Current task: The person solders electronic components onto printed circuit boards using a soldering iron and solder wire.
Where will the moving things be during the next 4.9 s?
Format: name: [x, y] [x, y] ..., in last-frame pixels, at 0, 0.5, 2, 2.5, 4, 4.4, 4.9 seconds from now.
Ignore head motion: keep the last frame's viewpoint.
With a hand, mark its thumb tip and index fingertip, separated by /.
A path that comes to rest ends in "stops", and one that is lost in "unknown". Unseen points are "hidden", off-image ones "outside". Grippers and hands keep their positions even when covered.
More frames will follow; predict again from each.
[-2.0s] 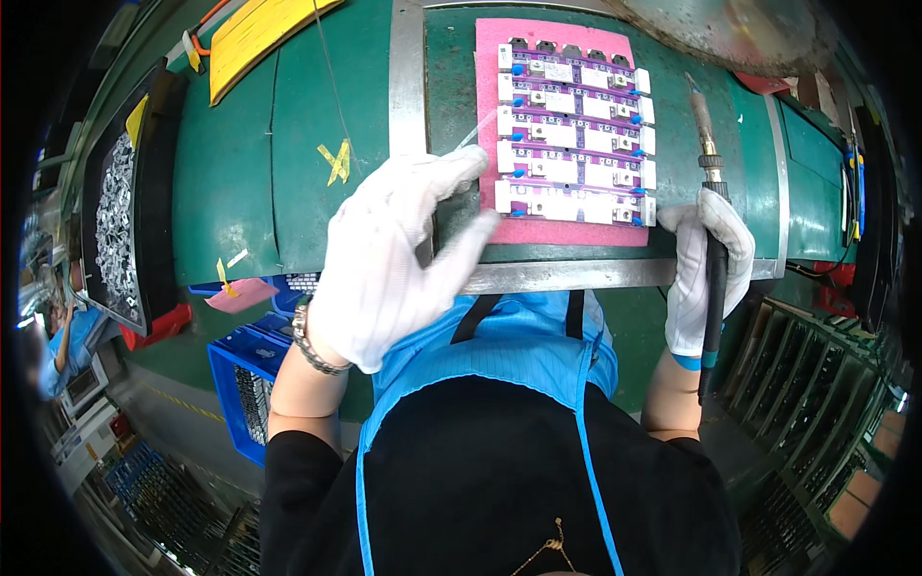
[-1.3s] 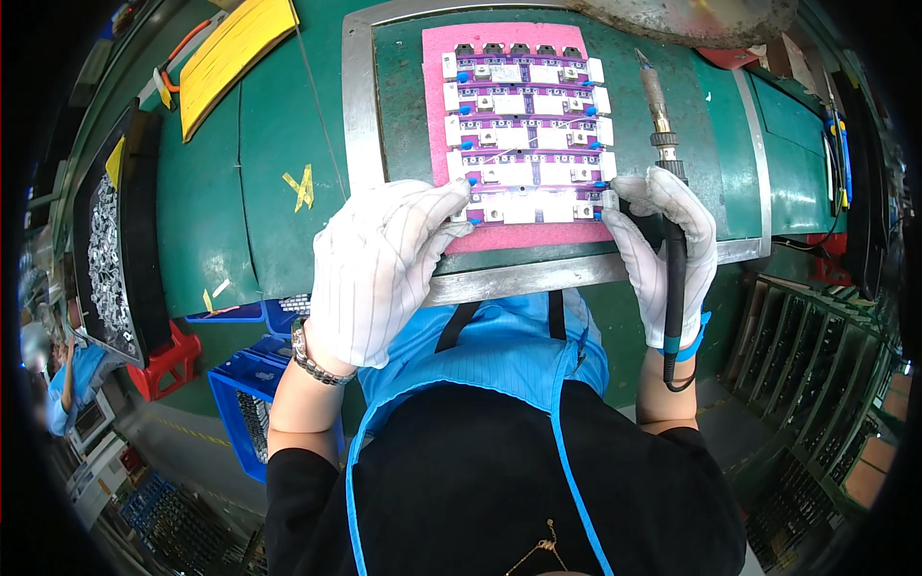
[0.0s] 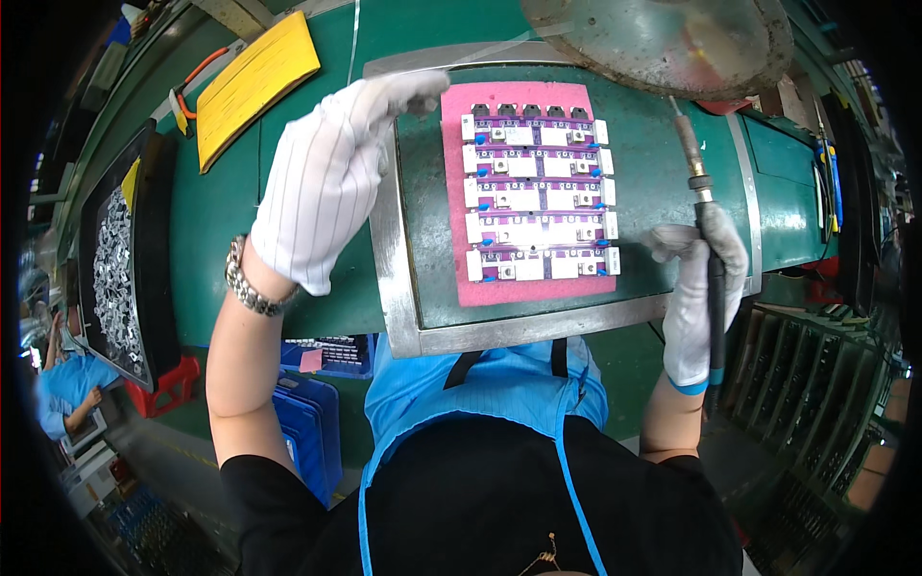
soldering iron with black handle: [707, 223] [742, 185] [612, 148] [607, 152] [624, 168] [660, 169] [672, 176]
thin silver solder wire: [468, 60] [432, 92] hidden [527, 90] [457, 44] [467, 48] [487, 79]
left hand: [386, 113]/[430, 81] [390, 106]/[393, 89] unknown
right hand: [690, 252]/[702, 213] [773, 191]/[746, 158] [554, 205]/[591, 108] [560, 199]/[579, 118] [585, 176]/[593, 111] [624, 167]/[640, 115] [638, 157]/[647, 121]

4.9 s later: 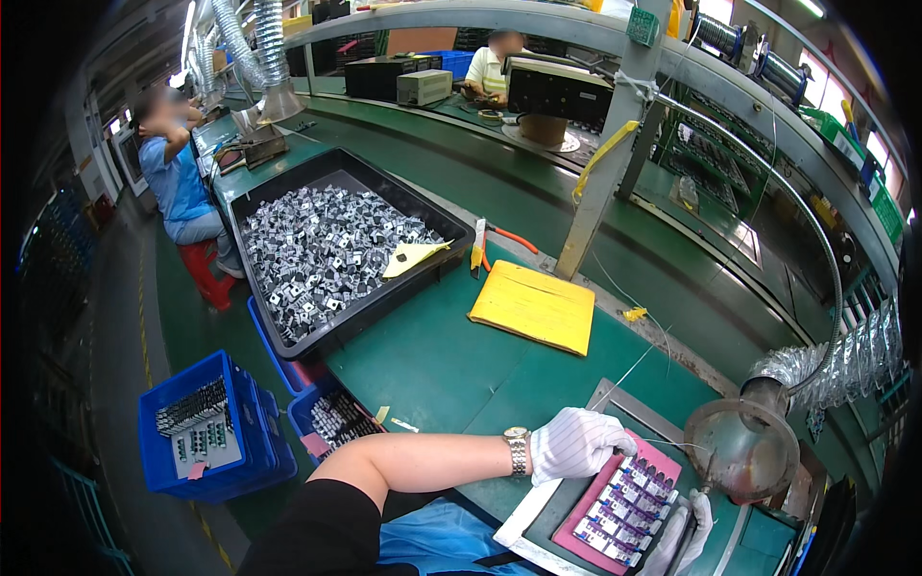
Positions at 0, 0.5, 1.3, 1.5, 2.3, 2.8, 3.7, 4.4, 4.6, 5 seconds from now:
thin silver solder wire: [651, 441] [651, 449] [636, 484] [622, 401] [626, 403] [629, 395] hidden [627, 392] [638, 448] [647, 438]
left hand: [606, 441]/[626, 449] [607, 447]/[624, 455] [606, 478]/[621, 481] [598, 477]/[612, 482] [624, 470]/[638, 463] [628, 463]/[624, 454] unknown
right hand: [680, 512]/[697, 496] [682, 511]/[698, 497] [672, 519]/[704, 495] [681, 511]/[695, 488] [684, 509]/[686, 494] [665, 519]/[675, 505] [674, 516]/[693, 502] [671, 516]/[690, 505] [675, 519]/[692, 505] [686, 523]/[704, 507]

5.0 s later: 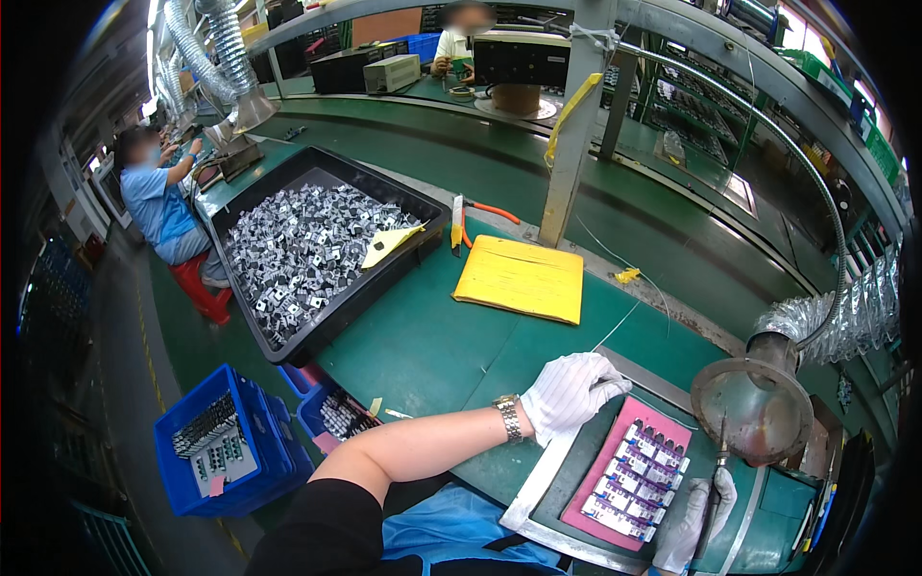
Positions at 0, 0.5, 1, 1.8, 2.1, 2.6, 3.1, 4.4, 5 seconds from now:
soldering iron with black handle: [715, 494] [715, 494] [716, 491] [727, 524] [762, 542] [789, 507] [794, 484] [795, 468] [797, 483]
thin silver solder wire: [651, 406] [650, 397] [651, 394] [616, 383] [618, 388] [624, 388] [621, 387] [653, 401] [657, 406]
left hand: [621, 392]/[612, 386] [618, 388]/[613, 379] [620, 384]/[615, 376] [592, 367]/[588, 364] [592, 368]/[587, 364] [596, 370]/[591, 365] [595, 369]/[588, 364] [625, 390]/[617, 386] [627, 392]/[619, 387]
right hand: [700, 492]/[718, 474] [701, 490]/[717, 474] [704, 487]/[720, 471] [730, 524]/[731, 504] [766, 536]/[773, 527] [788, 491]/[796, 485] [792, 468]/[800, 466] [804, 462]/[795, 468] [800, 462]/[800, 463]

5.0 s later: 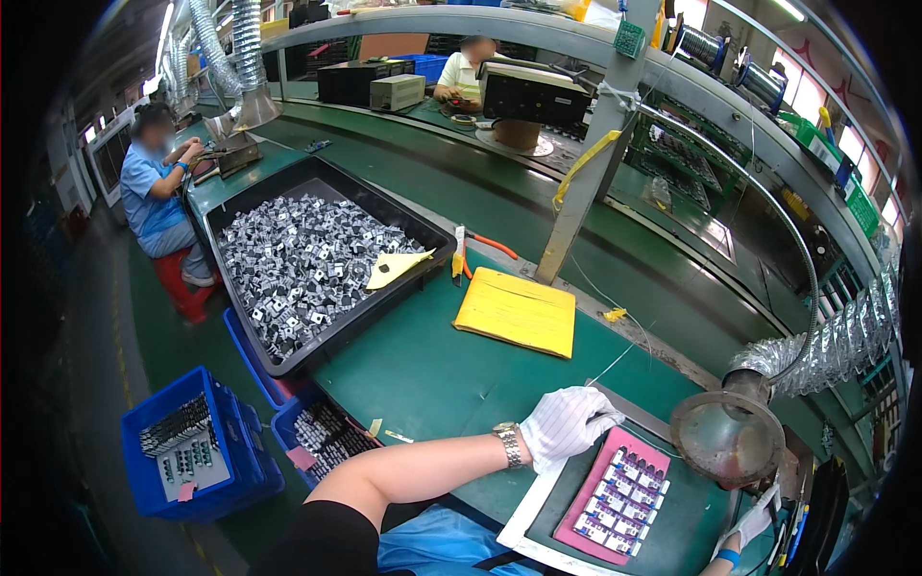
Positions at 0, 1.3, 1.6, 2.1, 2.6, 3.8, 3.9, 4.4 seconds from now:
soldering iron with black handle: [769, 504] [722, 561] [700, 515] [678, 503] [673, 505] [692, 502] [690, 502] [682, 502]
thin silver solder wire: [643, 432] [609, 418] [605, 419] [601, 409] [604, 414] [640, 431] [640, 431] [645, 410]
left hand: [615, 419]/[607, 415] [593, 404]/[594, 399] [591, 402]/[599, 396] [589, 385]/[596, 384] [588, 393]/[601, 391] [608, 469]/[628, 441] [607, 469]/[627, 441] [615, 420]/[631, 414]
right hand: [772, 485]/[771, 486] [747, 566]/[737, 551] [708, 515]/[715, 504] [695, 500]/[697, 490] [682, 503]/[689, 495] [698, 500]/[705, 491] [695, 501]/[703, 492] [694, 499]/[693, 488]

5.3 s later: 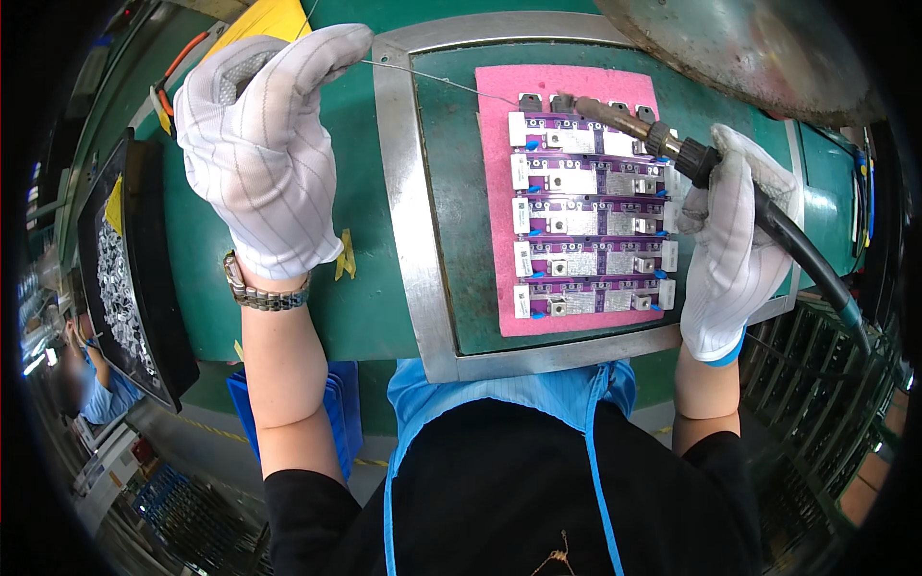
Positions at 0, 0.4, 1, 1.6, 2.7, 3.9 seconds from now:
soldering iron with black handle: [706, 166] [682, 164] [677, 151] [675, 144] [684, 133] [748, 164]
thin silver solder wire: [401, 68] [385, 48] [439, 19] [483, 28] [455, 26] outside
left hand: [303, 67]/[334, 36] [291, 49]/[308, 12] outside outside outside [332, 74]/[314, 37]
right hand: [722, 164]/[714, 128] [697, 158]/[694, 120] [666, 149]/[667, 121] [657, 168]/[658, 106] [658, 170]/[658, 94] [743, 135]/[725, 114]

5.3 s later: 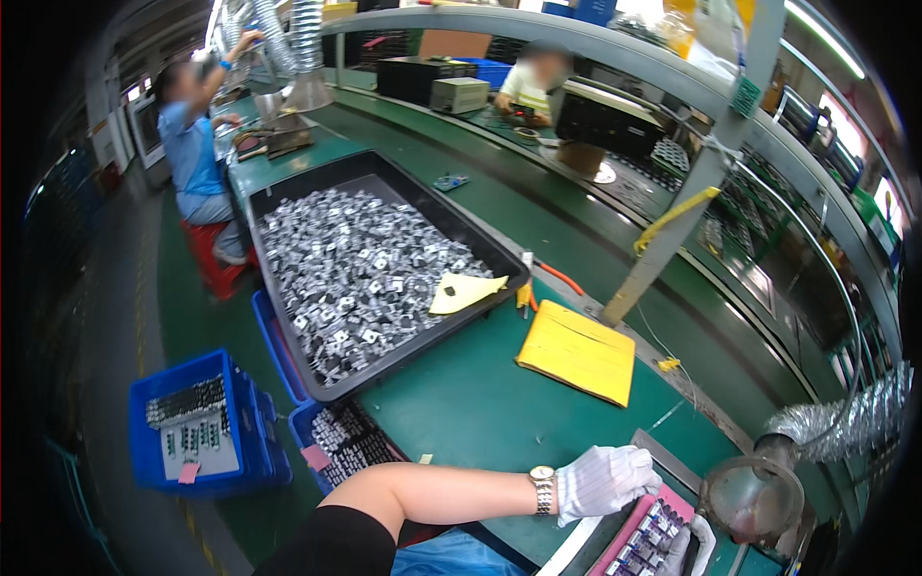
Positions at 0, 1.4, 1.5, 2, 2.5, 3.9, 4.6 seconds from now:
soldering iron with black handle: [694, 544] [708, 573] [712, 572] [714, 544] [695, 550] [714, 548] [716, 551]
thin silver solder wire: [663, 419] [655, 472] [656, 475] [643, 439] [636, 484] [681, 461] [682, 479]
left hand: [646, 492]/[654, 483] [644, 458]/[642, 455] [642, 461]/[640, 456] [626, 429]/[627, 426] [627, 464]/[632, 463] [638, 470]/[667, 476] [641, 500]/[661, 492]
right hand: [681, 538]/[686, 519] [705, 563]/[716, 550] [717, 560]/[721, 546] [725, 541]/[726, 528] [713, 546]/[709, 536] [723, 546]/[723, 537] [729, 547]/[725, 539]

